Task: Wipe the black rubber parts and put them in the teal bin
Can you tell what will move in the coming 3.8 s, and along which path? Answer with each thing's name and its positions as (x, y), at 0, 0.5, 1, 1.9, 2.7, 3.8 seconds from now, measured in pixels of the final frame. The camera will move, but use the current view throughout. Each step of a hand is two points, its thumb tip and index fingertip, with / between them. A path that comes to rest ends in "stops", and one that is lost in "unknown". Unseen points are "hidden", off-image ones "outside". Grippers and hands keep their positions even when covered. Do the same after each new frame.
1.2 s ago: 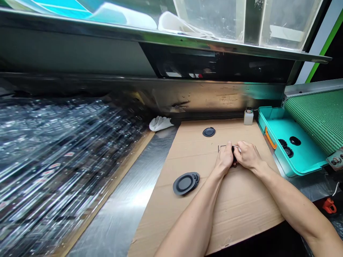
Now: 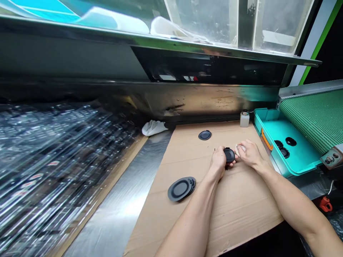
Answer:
round black rubber part: (229, 155) (232, 156) (234, 160) (233, 161) (219, 149) (229, 153)
small off-white wiping cloth: (239, 149) (237, 149) (237, 151) (239, 155) (242, 150) (241, 142)
left hand: (225, 146)/(232, 148) (228, 148)/(236, 150) (231, 149)/(236, 157) (232, 150)/(237, 160) (216, 145)/(225, 142) (226, 145)/(229, 142)
right hand: (237, 148)/(235, 149) (233, 148)/(232, 147) (235, 151)/(235, 156) (237, 153)/(236, 155) (239, 151)/(241, 143) (237, 149)/(237, 146)

